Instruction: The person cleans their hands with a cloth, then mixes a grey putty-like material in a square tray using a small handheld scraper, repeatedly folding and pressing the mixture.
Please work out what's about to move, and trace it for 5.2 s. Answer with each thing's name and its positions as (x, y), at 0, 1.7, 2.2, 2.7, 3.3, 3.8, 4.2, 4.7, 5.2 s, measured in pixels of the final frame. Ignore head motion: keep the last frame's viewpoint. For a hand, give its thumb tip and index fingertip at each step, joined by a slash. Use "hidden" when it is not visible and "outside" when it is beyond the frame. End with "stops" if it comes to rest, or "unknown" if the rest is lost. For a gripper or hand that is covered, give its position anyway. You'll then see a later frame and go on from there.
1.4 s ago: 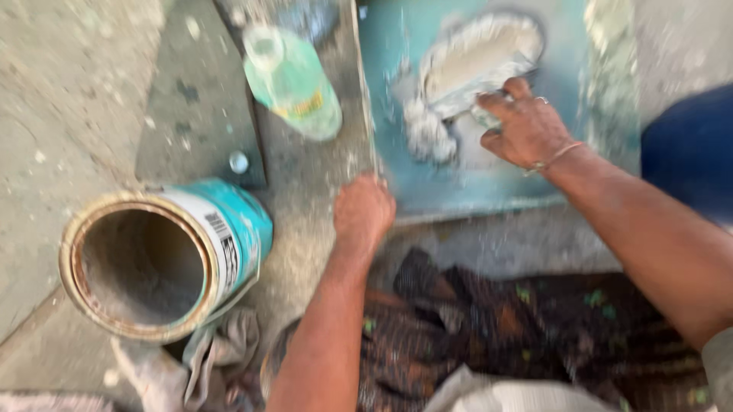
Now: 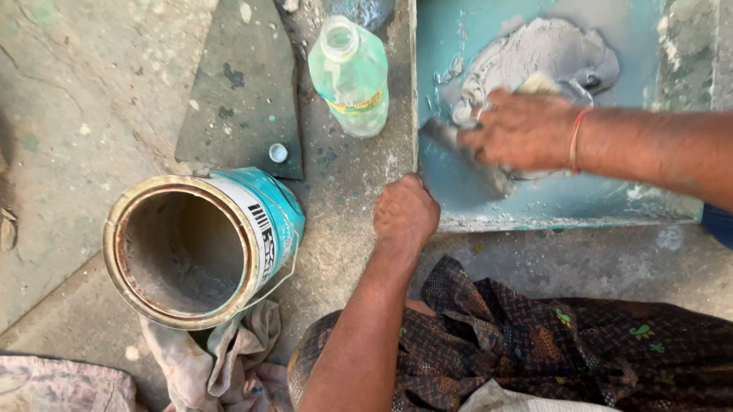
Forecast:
small paint-stained scraper: (470, 158) hidden (565, 100) (465, 81) (578, 114) (562, 37) (622, 110) (576, 111) (544, 89)
lump of grey putty: (536, 66) hidden (545, 101) (540, 123) (544, 112) (541, 119) (542, 113) (530, 115) (516, 104)

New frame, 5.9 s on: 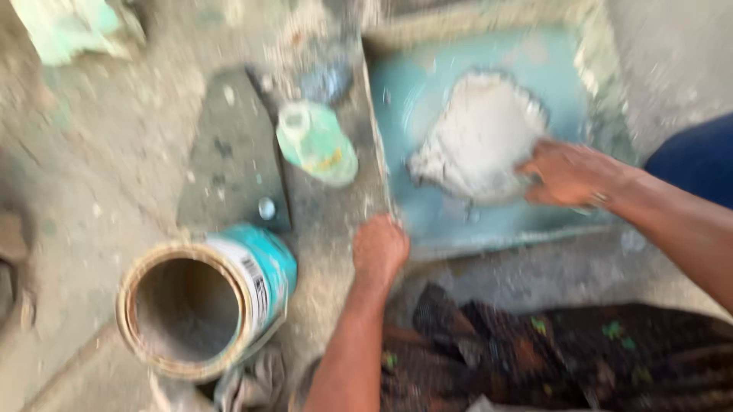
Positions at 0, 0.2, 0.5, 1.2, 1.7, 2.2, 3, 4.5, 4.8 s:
small paint-stained scraper: (522, 172) (513, 107) (482, 105) (478, 94) (524, 121) (558, 170) (476, 122) (451, 133) (506, 153)
lump of grey putty: (479, 137) (479, 137) (474, 151) (486, 153) (487, 171) (476, 171) (444, 127) (455, 101) (468, 126)
right hand: (527, 190)/(516, 165) (525, 129)/(522, 101) (500, 144)/(497, 121) (491, 122)/(490, 96) (538, 122)/(541, 121) (547, 151)/(539, 166) (485, 141)/(475, 112) (485, 138)/(454, 141) (549, 150)/(516, 153)

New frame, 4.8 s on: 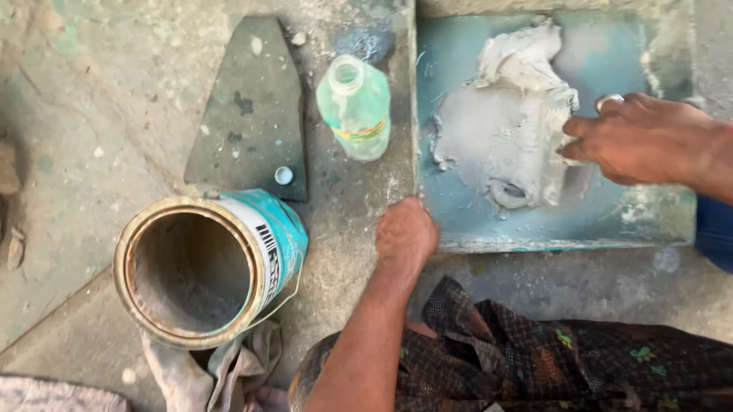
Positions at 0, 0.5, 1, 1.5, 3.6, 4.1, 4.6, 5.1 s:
small paint-stained scraper: (555, 143) (453, 146) (529, 135) (450, 85) (571, 72) (564, 87) (600, 157) (555, 119)
lump of grey putty: (518, 109) (517, 78) (525, 92) (523, 128) (547, 118) (542, 134) (538, 138) (508, 108)
right hand: (608, 145)/(565, 145) (496, 142)/(468, 154) (579, 140)/(536, 135) (497, 75)/(467, 65) (560, 76)/(563, 55) (588, 93)/(586, 76) (580, 137)/(584, 148) (579, 112)/(535, 111)

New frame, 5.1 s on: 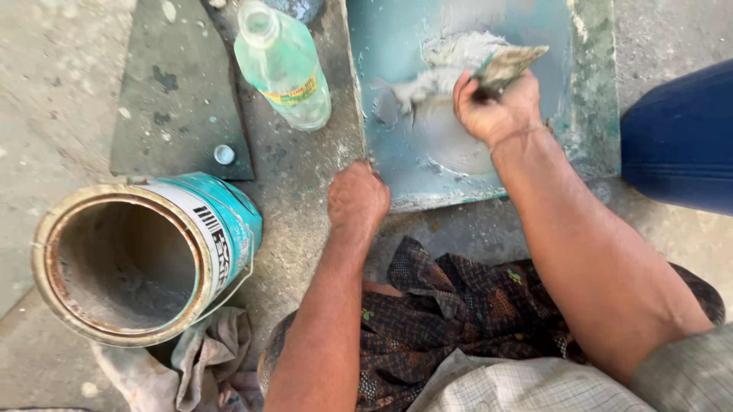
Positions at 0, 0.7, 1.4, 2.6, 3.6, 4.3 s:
small paint-stained scraper: (495, 73) (468, 93) (507, 124) (461, 46) (422, 97) (467, 29)
lump of grey putty: (449, 66) (464, 51) (464, 63) (476, 95) (475, 120) (504, 104)
right hand: (517, 63)/(476, 67) (474, 130)/(471, 90) (506, 137)/(497, 109) (480, 74)/(475, 46) (466, 97)/(443, 107) (506, 39)/(469, 25)

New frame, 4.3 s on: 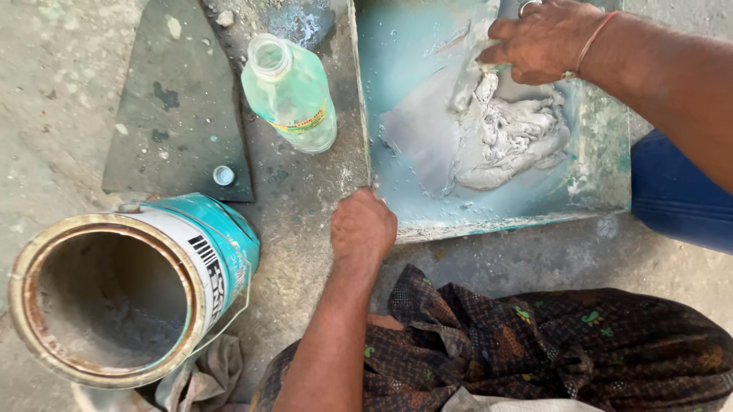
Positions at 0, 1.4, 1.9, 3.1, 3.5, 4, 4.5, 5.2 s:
small paint-stained scraper: (478, 59) (521, 74) (488, 125) (501, 148) (475, 101) (512, 116) (523, 166) (489, 148)
lump of grey putty: (512, 135) (470, 73) (468, 84) (474, 96) (456, 82) (470, 93) (482, 103) (477, 95)
right hand: (517, 72)/(480, 55) (543, 56)/(511, 64) (504, 166)/(496, 132) (511, 176)/(499, 140) (499, 118)/(484, 88) (527, 143)/(517, 114) (543, 183)/(529, 154) (494, 168)/(477, 133)

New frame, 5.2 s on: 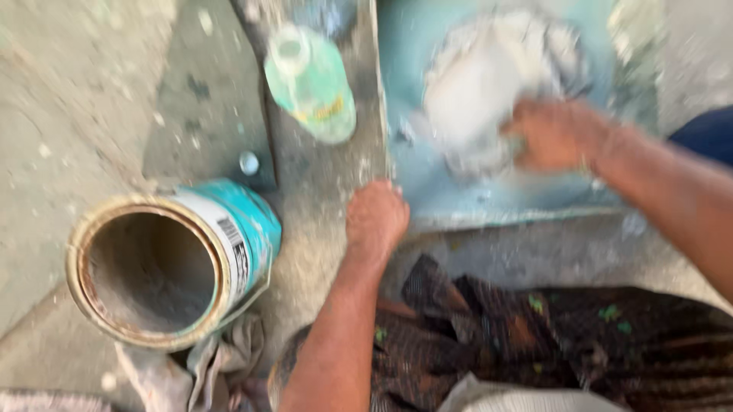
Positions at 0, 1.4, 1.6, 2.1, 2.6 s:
small paint-stained scraper: (510, 137) (514, 46) (564, 61) (601, 95) (556, 132)
lump of grey putty: (498, 85) (501, 100) (506, 102) (519, 106) (493, 108)
right hand: (514, 157)/(498, 122) (518, 54)/(513, 27) (539, 57)/(543, 49) (577, 83)/(584, 93) (555, 107)/(544, 122)

